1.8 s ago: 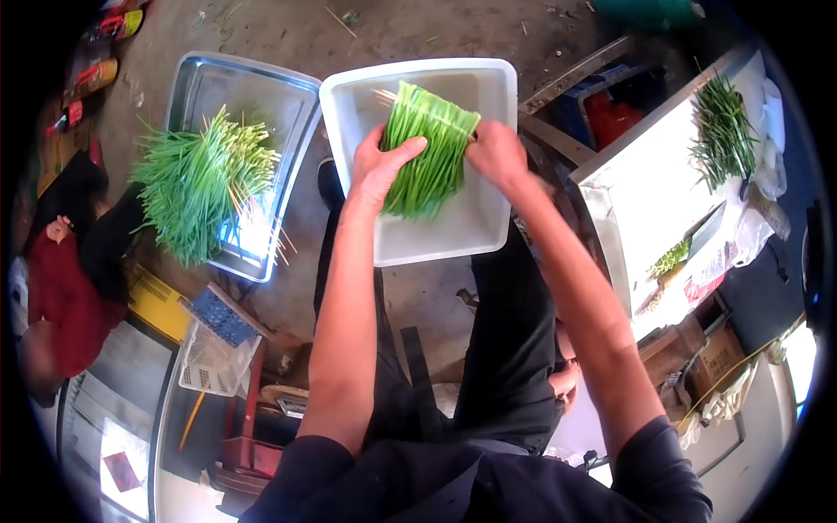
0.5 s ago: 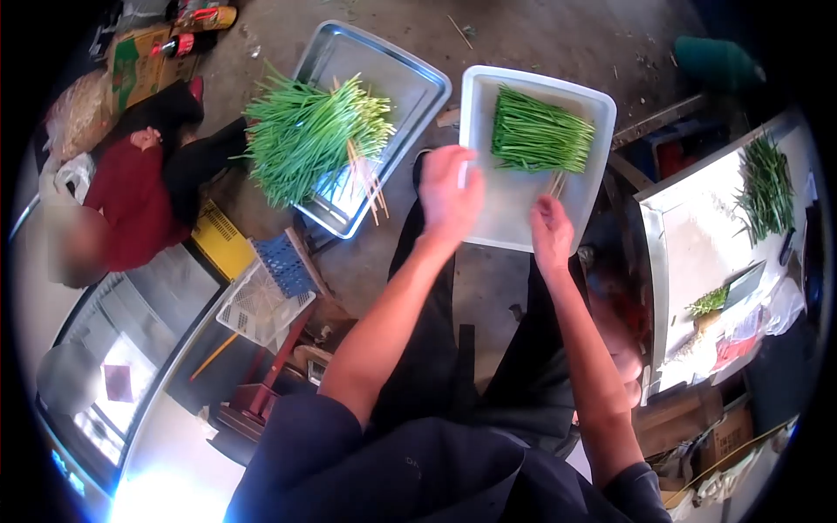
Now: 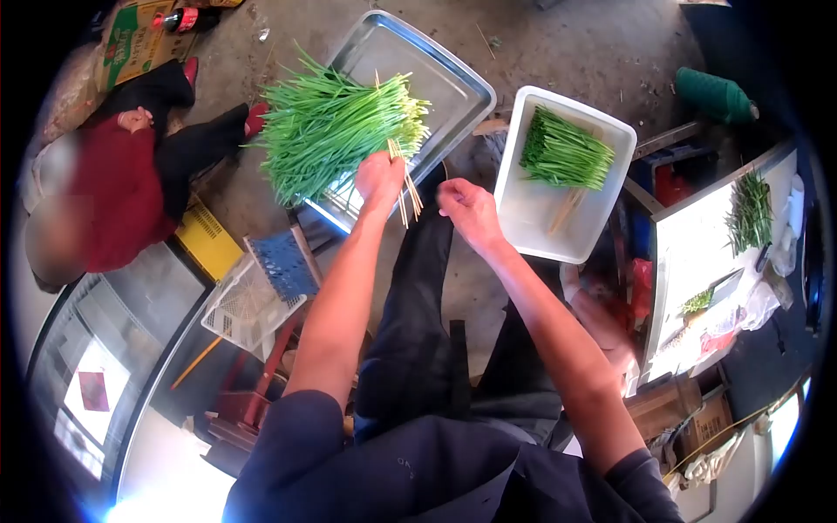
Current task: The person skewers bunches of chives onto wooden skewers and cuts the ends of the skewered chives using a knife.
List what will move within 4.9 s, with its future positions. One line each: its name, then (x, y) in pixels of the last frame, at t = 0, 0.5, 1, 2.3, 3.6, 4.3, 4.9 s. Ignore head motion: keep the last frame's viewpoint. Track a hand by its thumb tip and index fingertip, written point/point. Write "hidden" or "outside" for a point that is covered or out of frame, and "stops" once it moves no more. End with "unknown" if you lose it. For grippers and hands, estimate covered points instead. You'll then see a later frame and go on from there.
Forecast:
long bunch of skewered chives: (340, 128) (337, 129) (317, 147) (623, 331) (674, 383) (667, 393) (703, 258)
left hand: (397, 160)/(389, 165) (373, 174)/(385, 179) (239, 222)/(242, 192) unknown
right hand: (441, 195)/(442, 189) (357, 164)/(362, 173) (315, 244)/(315, 247) outside (654, 501)/(684, 477) (682, 472)/(683, 458) (710, 315)/(704, 315)

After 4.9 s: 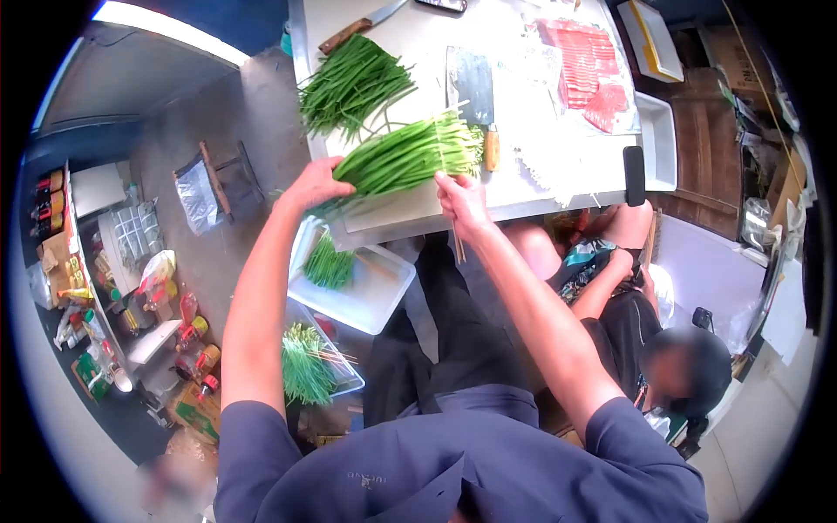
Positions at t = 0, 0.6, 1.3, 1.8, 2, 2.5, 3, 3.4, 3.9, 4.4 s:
long bunch of skewered chives: (399, 157) (384, 162) (370, 155) stops
long bunch of skewered chives: (307, 362) (307, 362) (307, 362) (307, 362) (307, 362) (301, 361) (301, 406) (291, 421) (277, 350) (276, 334)
left hand: (350, 190)/(351, 172) (425, 179)/(410, 125) (409, 225)/(378, 195) (339, 378)/(339, 374) (344, 385)/(345, 381) (312, 351)/(319, 349) (306, 413)/(306, 406) (297, 430)/(294, 419) (279, 408)/(289, 395) (294, 397)/(305, 380)
right hand: (437, 174)/(438, 182) (447, 191)/(444, 174) (445, 247)/(446, 235) (328, 356)/(329, 350) (318, 363)/(318, 354) (324, 362)/(328, 357) (321, 410)/(318, 409) (306, 433)/(304, 430) (297, 424)/(302, 420) (309, 407)/(310, 402)

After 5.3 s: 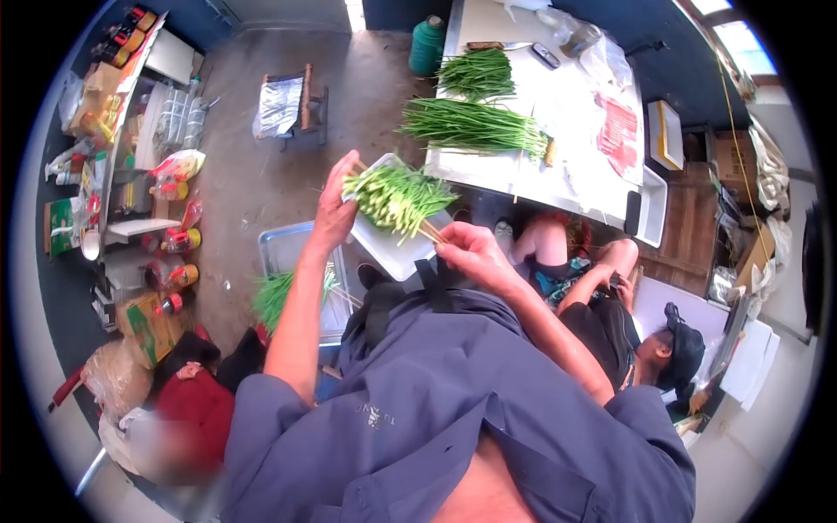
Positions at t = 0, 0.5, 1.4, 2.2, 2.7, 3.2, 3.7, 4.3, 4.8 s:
long bunch of skewered chives: (399, 197) (451, 222) (477, 192) (487, 131) (480, 133) (493, 134) (492, 139) (466, 120) (466, 120)
left hand: (355, 193)/(360, 160) (424, 227)/(453, 192) (481, 176)/(473, 185) (493, 120)/(487, 107) (520, 137)/(522, 113) (525, 105)/(538, 110) (532, 112)/(531, 115) (530, 99)/(550, 97) (421, 226)/(422, 212)
right hand: (438, 248)/(436, 246) (475, 248)/(483, 247) (534, 191)/(530, 200) (526, 144)/(522, 154) (522, 146)/(518, 155) (522, 158)/(529, 155) (523, 161)/(523, 154) (527, 166)/(542, 158) (476, 218)/(475, 209)

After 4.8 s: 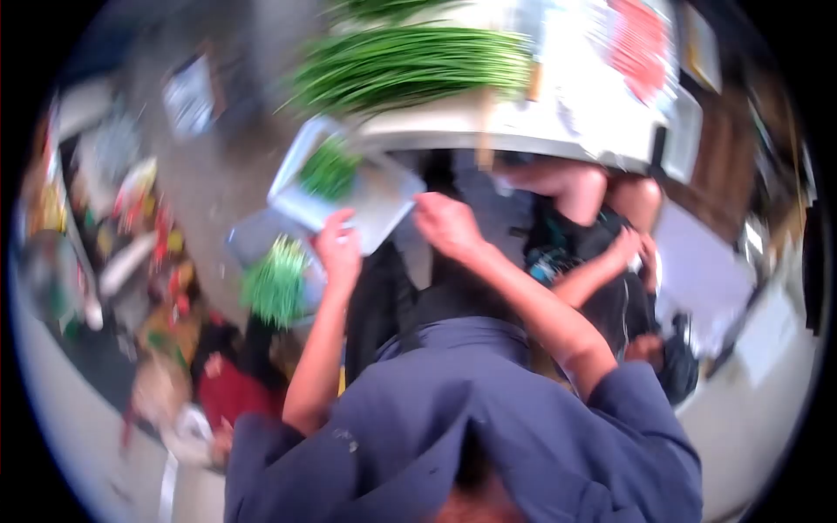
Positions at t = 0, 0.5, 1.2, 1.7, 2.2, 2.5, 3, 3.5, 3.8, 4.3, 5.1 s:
long bunch of skewered chives: (276, 281) (276, 281) (276, 281) (278, 279) (280, 277) (280, 277) (241, 310) (198, 357) (192, 357) (201, 355) (206, 360)
left hand: (350, 235)/(349, 214) (340, 321)/(339, 316) (311, 267)/(314, 267) (309, 278)/(309, 279) (313, 274)/(310, 275) (311, 271)/(310, 270) (257, 328)/(262, 321) (218, 370)/(213, 357) (221, 382)/(217, 358) (223, 384)/(237, 368) (249, 385)/(256, 383)
right hand: (418, 215)/(416, 199) (352, 274)/(351, 267) (350, 280)/(350, 275) (336, 279)/(336, 274) (352, 267)/(352, 263) (351, 262)/(351, 258) (316, 293)/(317, 283) (240, 385)/(244, 374) (239, 390)/(242, 389) (261, 392)/(264, 388) (269, 395)/(273, 393)

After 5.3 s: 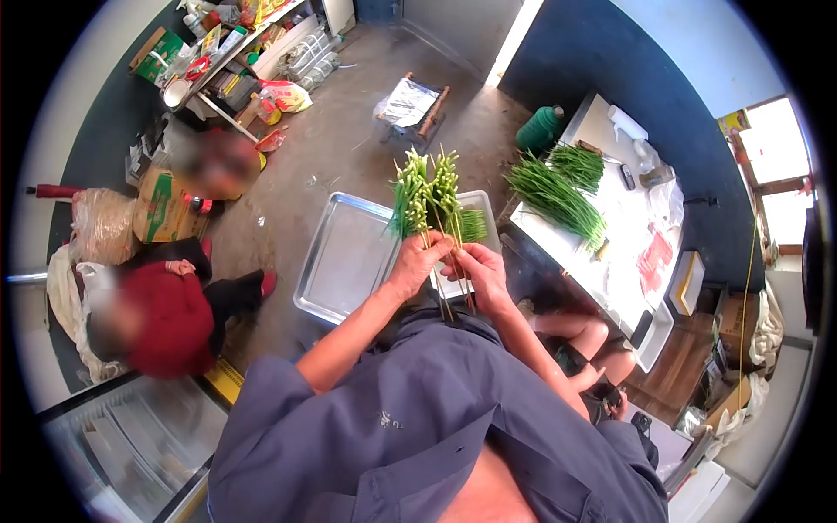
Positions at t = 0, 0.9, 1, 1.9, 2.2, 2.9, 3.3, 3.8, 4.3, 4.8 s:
long bunch of skewered chives: (424, 192) (433, 199) (433, 199) (451, 204) (458, 223) (487, 246) (531, 238) (525, 241) (534, 235) (547, 209)
left hand: (450, 242)/(455, 247) (467, 240)/(479, 249) (469, 241)/(478, 250) (428, 143)/(474, 156) (445, 171)/(479, 196) (504, 194)/(513, 216) (576, 209)/(569, 208) (580, 215)/(577, 233) (543, 197)/(539, 220) (552, 164)/(543, 168)
right hand: (459, 249)/(449, 250) (460, 260)/(452, 267) (454, 263)/(445, 271) (479, 271)/(480, 283) (470, 284)/(473, 295) (512, 267)/(532, 251) (568, 254)/(571, 244) (565, 253)/(572, 239) (602, 250)/(599, 260) (602, 230)/(600, 240)

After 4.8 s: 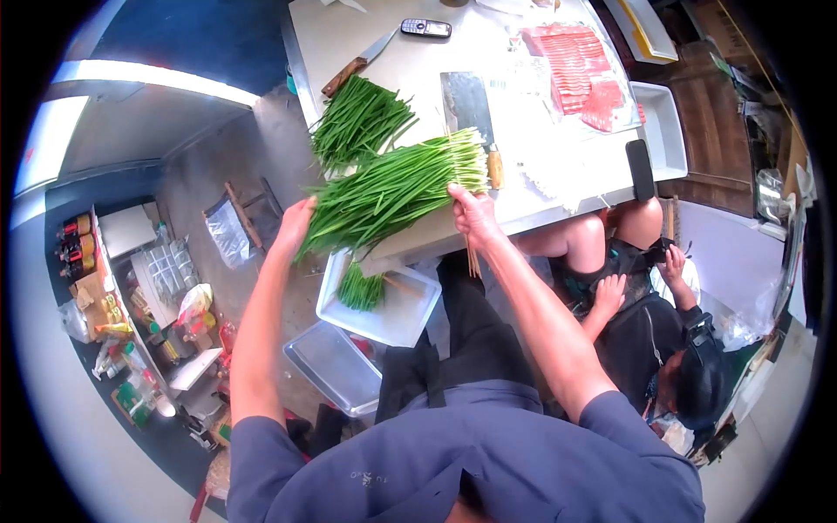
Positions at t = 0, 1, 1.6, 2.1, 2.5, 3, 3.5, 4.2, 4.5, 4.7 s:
cleaver with wooden handle: (469, 110) (469, 110) (469, 110) (468, 113) (465, 113) (496, 119) (478, 161) (472, 169) stops
left hand: (315, 199)/(320, 204) (447, 172)/(437, 139) (448, 166)/(446, 140) stops
right hand: (450, 187)/(462, 198) (445, 189)/(443, 189) (485, 216)/(490, 210) (499, 164)/(505, 148) (490, 155)/(495, 147) (515, 169)/(518, 164) (494, 216)/(499, 200) (480, 222)/(485, 197) stops

